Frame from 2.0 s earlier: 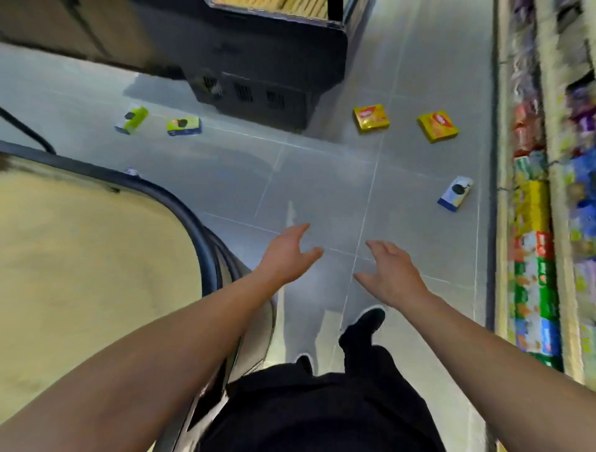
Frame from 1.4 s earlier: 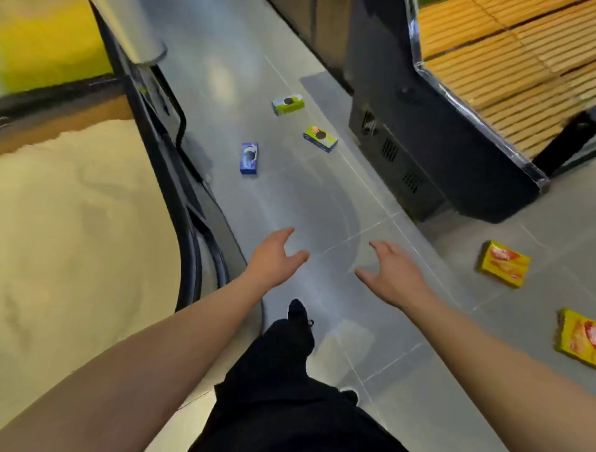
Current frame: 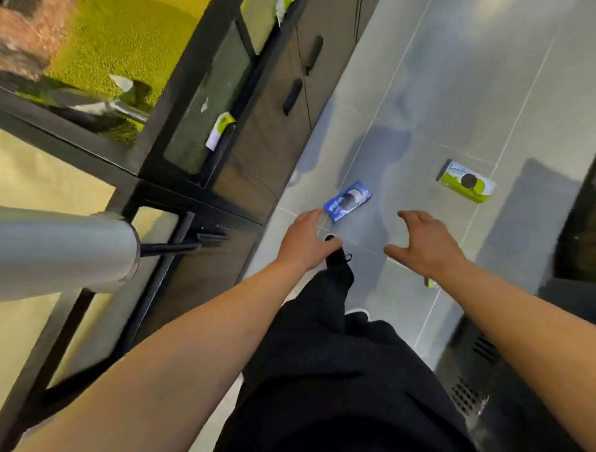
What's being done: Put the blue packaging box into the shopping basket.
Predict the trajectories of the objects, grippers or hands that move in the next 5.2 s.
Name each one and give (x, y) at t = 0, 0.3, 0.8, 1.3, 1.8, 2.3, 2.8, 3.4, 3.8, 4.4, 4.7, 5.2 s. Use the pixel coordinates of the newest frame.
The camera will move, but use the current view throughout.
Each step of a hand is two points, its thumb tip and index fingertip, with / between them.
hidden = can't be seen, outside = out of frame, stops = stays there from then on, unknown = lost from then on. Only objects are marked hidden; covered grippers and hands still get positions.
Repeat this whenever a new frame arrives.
blue Oreo box: (347, 201) (347, 201) (347, 201) (344, 200) (361, 185) (355, 199) outside outside outside outside outside outside
left hand: (339, 240)/(324, 214) (339, 204)/(315, 181) (347, 209)/(329, 194) (341, 216)/(329, 196) (359, 210)/(338, 175) (370, 237)/(322, 221) outside outside outside outside outside outside
right hand: (386, 248)/(402, 211) (374, 210)/(380, 182) (368, 206)/(367, 185) (359, 204)/(349, 183) (384, 188)/(367, 157) (388, 182)/(341, 152) (272, 440)/(215, 434) outside outside outside outside outside

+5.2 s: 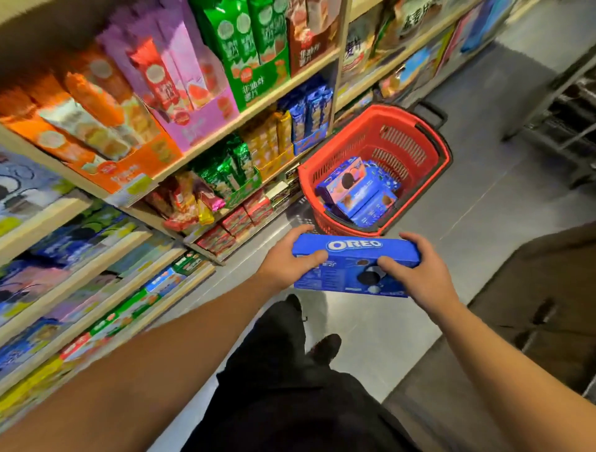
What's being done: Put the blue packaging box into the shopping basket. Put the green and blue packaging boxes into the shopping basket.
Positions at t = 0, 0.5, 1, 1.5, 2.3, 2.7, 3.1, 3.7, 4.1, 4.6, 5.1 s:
blue Oreo box: (355, 265) (372, 168) (413, 139) (394, 150) (378, 164) stops
left hand: (324, 251)/(314, 228) (349, 153)/(339, 149) (398, 128)/(377, 125) (384, 143)/(374, 131) (385, 141)/(375, 135) (382, 148)/(365, 148) (373, 275)/(338, 280) outside outside outside unknown
right hand: (378, 258)/(396, 237) (391, 156)/(400, 143) (432, 128)/(436, 119) (407, 154)/(417, 149) (416, 152)/(418, 143) (405, 148)/(394, 132) (392, 230)/(355, 217) outside outside outside unknown

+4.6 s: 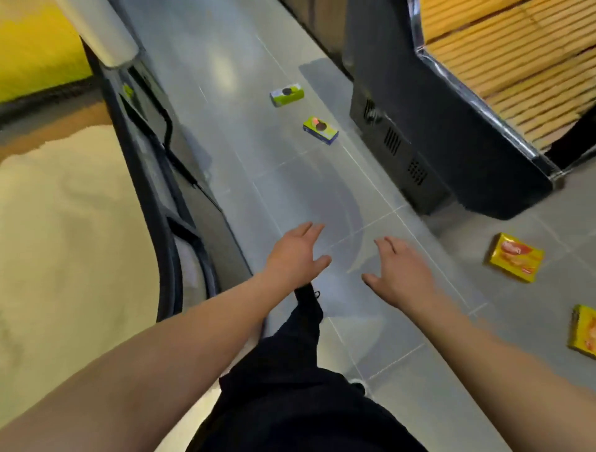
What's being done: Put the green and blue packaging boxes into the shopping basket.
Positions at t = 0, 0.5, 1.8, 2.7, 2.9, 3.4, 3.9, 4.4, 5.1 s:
green and blue Oreo box with pink picture: (320, 130) (320, 130) (320, 130) (312, 121) (300, 98) (308, 35) (331, 69) (320, 138) (336, 179)
left hand: (327, 255)/(318, 221) (288, 99)/(277, 78) (287, 79)/(283, 73) (302, 122)/(306, 112) (290, 96)/(293, 90) (286, 35)/(308, 24) (324, 45)/(359, 58) (337, 110)/(377, 146) (380, 147)/(403, 221)
right hand: (362, 272)/(379, 237) (327, 118)/(337, 94) (301, 81)/(311, 78) (316, 129)/(318, 115) (307, 105)/(307, 92) (303, 46)/(318, 27) (305, 65)/(348, 71) (285, 113)/(329, 147) (302, 139)/(310, 203)

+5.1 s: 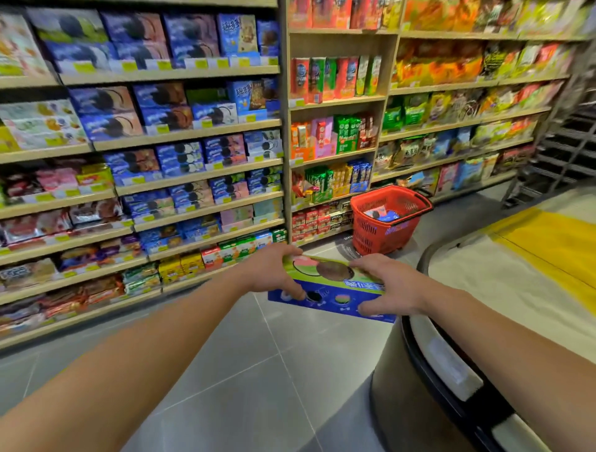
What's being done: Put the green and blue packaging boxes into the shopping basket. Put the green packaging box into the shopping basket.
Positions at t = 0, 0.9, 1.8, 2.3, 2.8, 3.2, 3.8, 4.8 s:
green and blue Oreo box with pink picture: (332, 287) (333, 187) (377, 167) (394, 163) (402, 179) (403, 200) (395, 214) (392, 215)
left hand: (306, 293)/(304, 250) (317, 185)/(311, 167) (366, 166)/(364, 161) (384, 161)/(383, 158) (394, 173)/(394, 172) (396, 195)/(396, 193) (395, 203)/(394, 201) (402, 182)/(412, 184)
right hand: (358, 307)/(348, 260) (350, 199)/(354, 188) (383, 166)/(390, 161) (400, 161)/(405, 158) (407, 177)/(413, 174) (406, 197)/(412, 198) (401, 213)/(406, 216) (401, 188)/(415, 195)

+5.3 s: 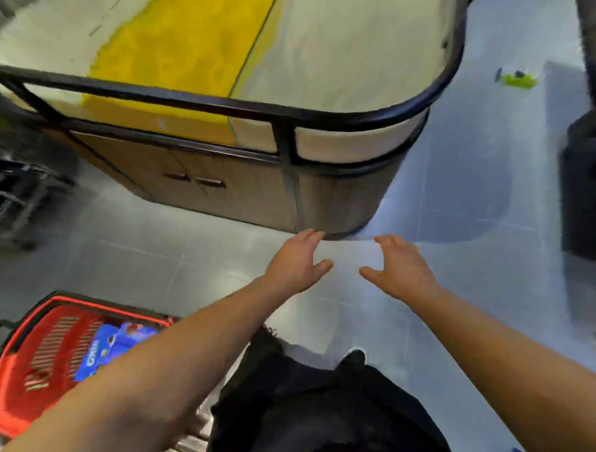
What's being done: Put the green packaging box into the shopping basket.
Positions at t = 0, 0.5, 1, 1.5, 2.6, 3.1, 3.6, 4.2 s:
left hand: (331, 260)/(321, 229) (509, 203)/(495, 173) (587, 122)/(575, 102) outside outside outside (529, 55)/(524, 47) (514, 76)/(516, 67)
right hand: (358, 268)/(375, 237) (543, 227)/(570, 206) outside outside outside outside (545, 56)/(548, 56) (532, 82)/(531, 70)

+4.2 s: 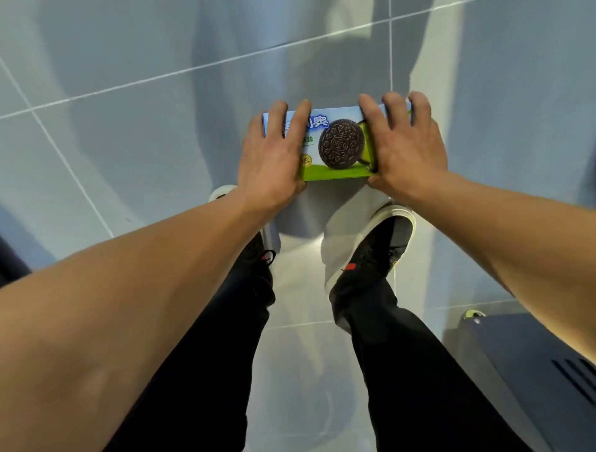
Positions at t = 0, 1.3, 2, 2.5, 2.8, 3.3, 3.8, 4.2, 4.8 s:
green and white Oreo box: (337, 143) hidden hidden outside outside outside outside outside outside

